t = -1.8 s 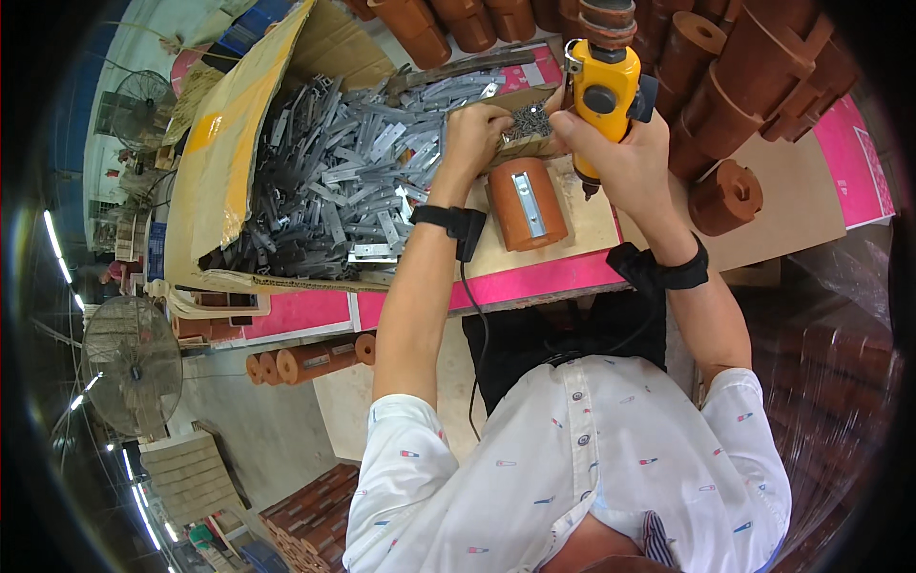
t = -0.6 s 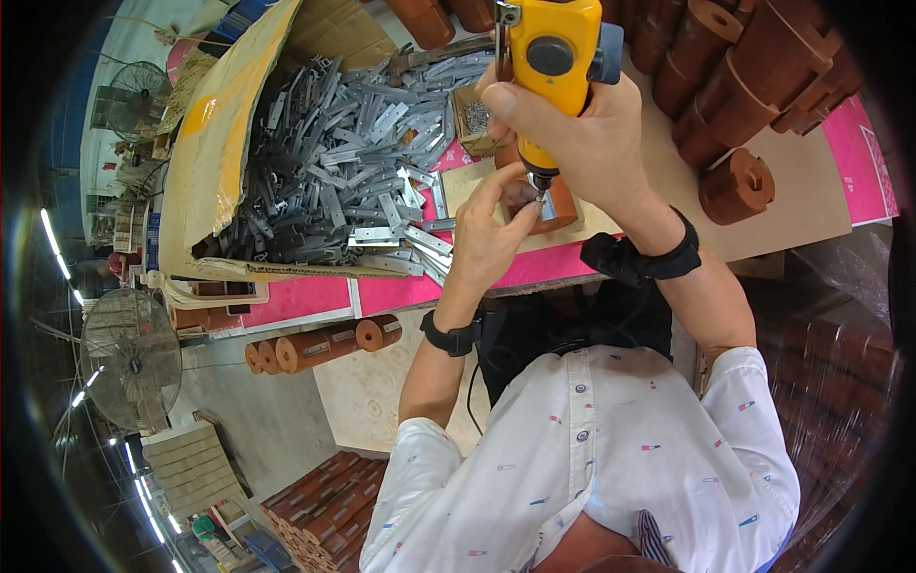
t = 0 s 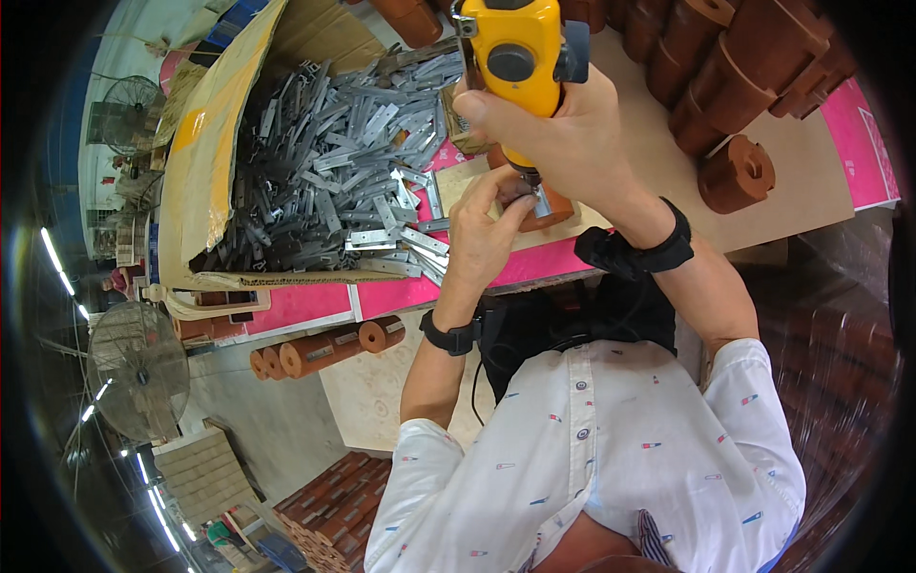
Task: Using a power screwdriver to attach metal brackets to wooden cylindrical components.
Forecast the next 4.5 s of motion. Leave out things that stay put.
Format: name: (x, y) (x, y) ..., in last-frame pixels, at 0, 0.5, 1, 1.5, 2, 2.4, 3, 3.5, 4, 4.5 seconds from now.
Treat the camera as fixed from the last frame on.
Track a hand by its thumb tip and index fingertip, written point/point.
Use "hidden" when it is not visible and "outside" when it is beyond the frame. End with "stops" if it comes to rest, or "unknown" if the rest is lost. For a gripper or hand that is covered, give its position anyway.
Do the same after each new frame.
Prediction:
yellow power screwdriver: (515, 69) (517, 74) (513, 85) (542, 88) (549, 92) (535, 84) (648, 119) (635, 126) (621, 116) (620, 112)
brown wooden cylinder: (538, 198) (538, 198) (538, 198) (530, 197) (530, 198) (540, 198) (548, 181) (552, 187) (530, 181) (532, 182)
left hand: (528, 203)/(521, 173) (527, 201)/(524, 179) (531, 208)/(525, 181) (561, 225)/(525, 139) (564, 220)/(521, 135) (549, 236)/(526, 149) (569, 217)/(553, 139) (553, 218)/(548, 149) (533, 233)/(506, 161) (485, 211)/(461, 160)
right hand: (458, 112)/(473, 75) (460, 117)/(480, 80) (459, 143)/(478, 100) (481, 135)/(481, 105) (480, 148)/(494, 102) (480, 144)/(495, 94) (599, 148)/(605, 114) (592, 159)/(598, 124) (575, 149)/(582, 116) (576, 145)/(574, 92)

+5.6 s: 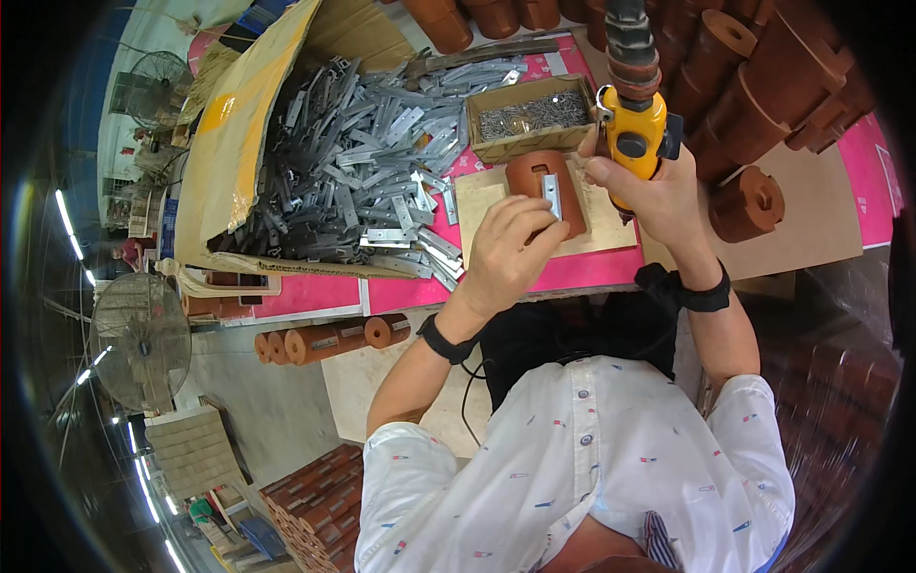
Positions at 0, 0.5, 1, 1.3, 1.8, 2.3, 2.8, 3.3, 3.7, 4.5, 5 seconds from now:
yellow power screwdriver: (634, 138) (634, 139) (636, 128) (621, 117) (631, 116) (592, 45) (556, 50) (537, 51) (534, 55) (536, 71) (554, 75)
left hand: (551, 234)/(561, 224) (563, 244)/(566, 215) (529, 177)/(518, 142) (534, 129)/(532, 113) (533, 113)/(531, 108) (533, 178)/(530, 154) (546, 187)/(538, 159) (538, 181)/(534, 156) (537, 183)/(536, 163) (572, 244)/(531, 148) (570, 243)/(526, 149)
right hand: (585, 170)/(596, 136) (585, 170)/(596, 135) (586, 157)/(597, 126) (579, 146)/(589, 119) (585, 141)/(599, 118) (531, 71)/(543, 52) (495, 72)/(506, 58) (483, 79)/(502, 56) (487, 86)/(502, 64) (479, 113)/(499, 78) (492, 119)/(509, 86)

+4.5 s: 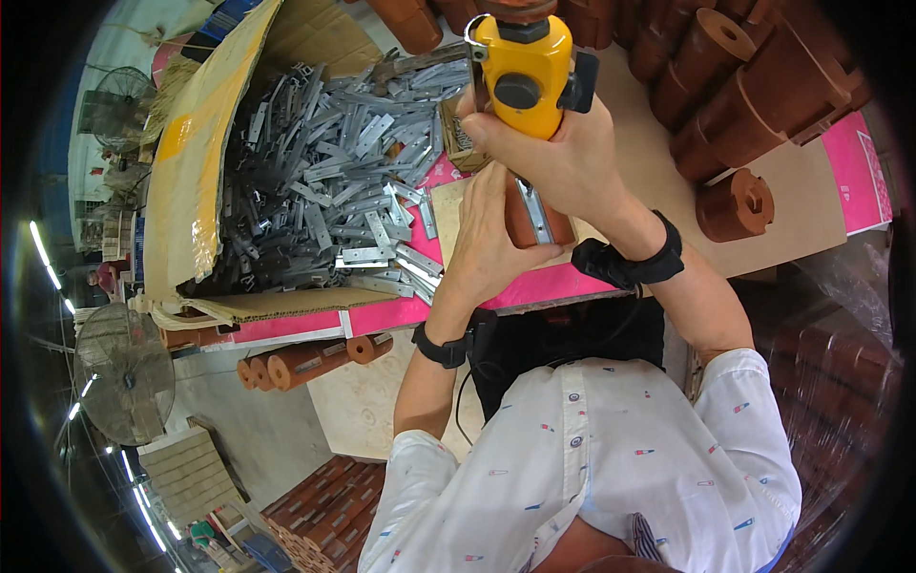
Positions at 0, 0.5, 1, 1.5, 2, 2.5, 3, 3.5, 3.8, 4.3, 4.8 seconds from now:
yellow power screwdriver: (524, 80) (544, 84) (553, 68) (619, 87) (618, 87) (589, 77) (562, 92) (560, 92) (556, 96) (552, 99) (546, 106)
left hand: (558, 254)/(511, 155) (556, 253)/(506, 156) (518, 201)/(494, 133) (507, 129)/(509, 125) (504, 109)/(494, 106) (507, 217)/(508, 195) (529, 227)/(520, 193) (529, 225)/(521, 195) (531, 226)/(522, 197) (532, 225)/(526, 199) (528, 225)/(530, 205)
right hand: (461, 131)/(482, 88) (476, 136)/(492, 96) (490, 112)/(503, 72) (564, 103)/(565, 82) (558, 109)/(570, 84) (514, 110)/(523, 86) (483, 135)/(495, 105) (484, 135)/(494, 103) (477, 141)/(491, 104) (485, 142)/(490, 111) (478, 153)/(497, 113)

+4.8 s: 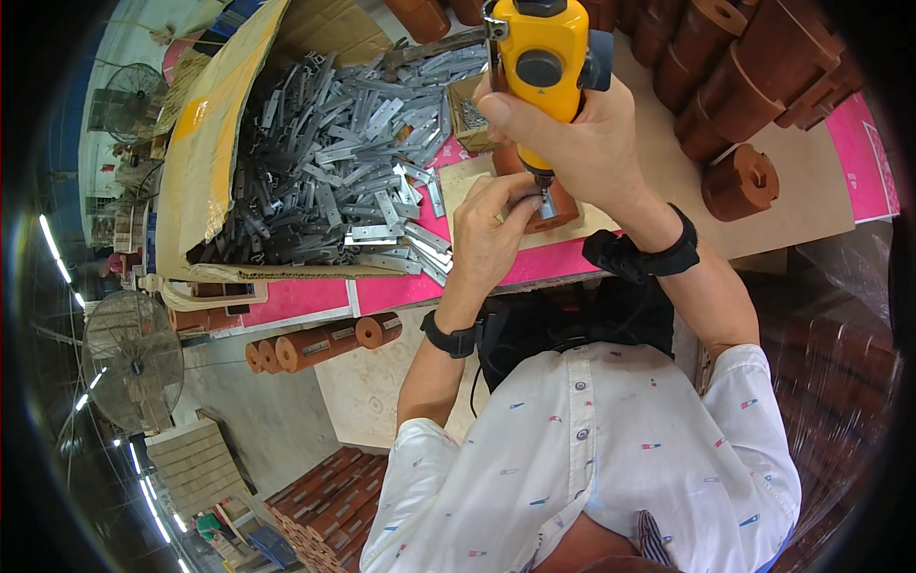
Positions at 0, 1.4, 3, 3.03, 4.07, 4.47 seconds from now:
yellow power screwdriver: (541, 72) (553, 84) (640, 117) (636, 116) (659, 122) (665, 137)
brown wooden cylinder: (544, 198) (541, 197) (574, 175) (570, 174) (383, 371) (362, 342)
left hand: (533, 201)/(535, 181) (570, 223)/(528, 135) (569, 218)/(561, 138) (567, 217)/(560, 138) (384, 363)/(373, 345) (346, 348)/(359, 338)
right hand: (477, 115)/(496, 81) (499, 127)/(499, 98) (601, 154)/(614, 110) (597, 155)/(612, 110) (631, 140)/(624, 94) (636, 151)/(633, 106)

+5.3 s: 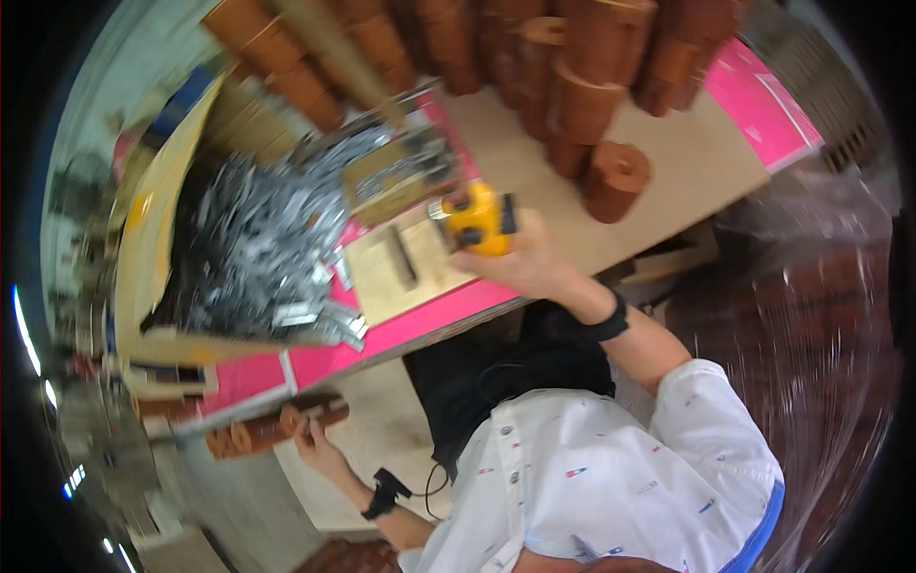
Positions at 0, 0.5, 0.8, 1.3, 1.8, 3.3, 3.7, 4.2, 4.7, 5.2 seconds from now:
yellow power screwdriver: (474, 221) (470, 214) (507, 209) (543, 240) (547, 231) (488, 165) (494, 163) (496, 149) (480, 168) (471, 163)
brown wooden cylinder: (614, 180) (614, 180) (617, 184) (609, 178) (595, 191) (414, 238) stops
left hand: (308, 420)/(303, 417) (524, 229)/(515, 180) (605, 205)/(569, 150) (620, 206)/(585, 145) (587, 208)/(557, 160) (393, 227)/(381, 227) (404, 241)/(378, 233) (342, 281)/(331, 270) (340, 275)/(332, 271) (352, 277)/(327, 237)
right hand: (451, 261)/(454, 217) (468, 267)/(490, 215) (488, 258)/(520, 211) (512, 292)/(531, 231) (509, 284)/(537, 216) (451, 203)/(449, 158) (463, 205)/(457, 156) (467, 191)/(471, 162) (448, 213)/(454, 186) (442, 203)/(447, 181)

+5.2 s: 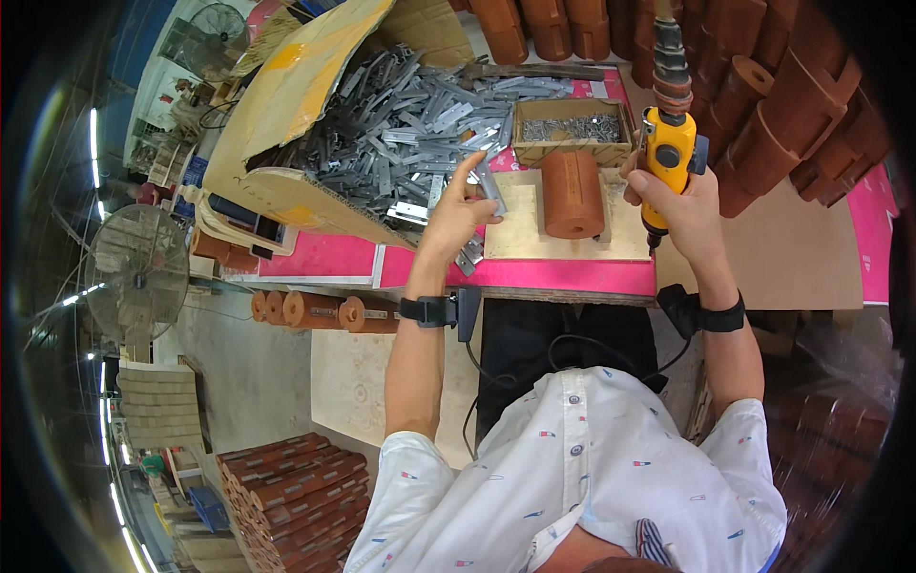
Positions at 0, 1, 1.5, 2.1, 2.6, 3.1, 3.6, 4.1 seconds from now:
yellow power screwdriver: (667, 153) (665, 134) (646, 115) (667, 96) (617, 98) (614, 89) (640, 78) (601, 47)
flat metal bracket: (488, 186) (572, 160) (575, 178) stops
left hand: (493, 203)/(481, 156) (573, 161)/(569, 133) (578, 187)/(576, 151) (567, 131)/(569, 128) (568, 121)/(567, 118) (545, 104)/(544, 104) (532, 154)/(533, 138) (562, 184)/(558, 152)
right hand: (630, 175)/(637, 158) (621, 151)/(631, 139) (604, 136)/(613, 123) (616, 116)/(628, 105) (595, 129)/(612, 107) (589, 120)/(609, 99) (593, 102)/(610, 78) (550, 55)/(564, 51)

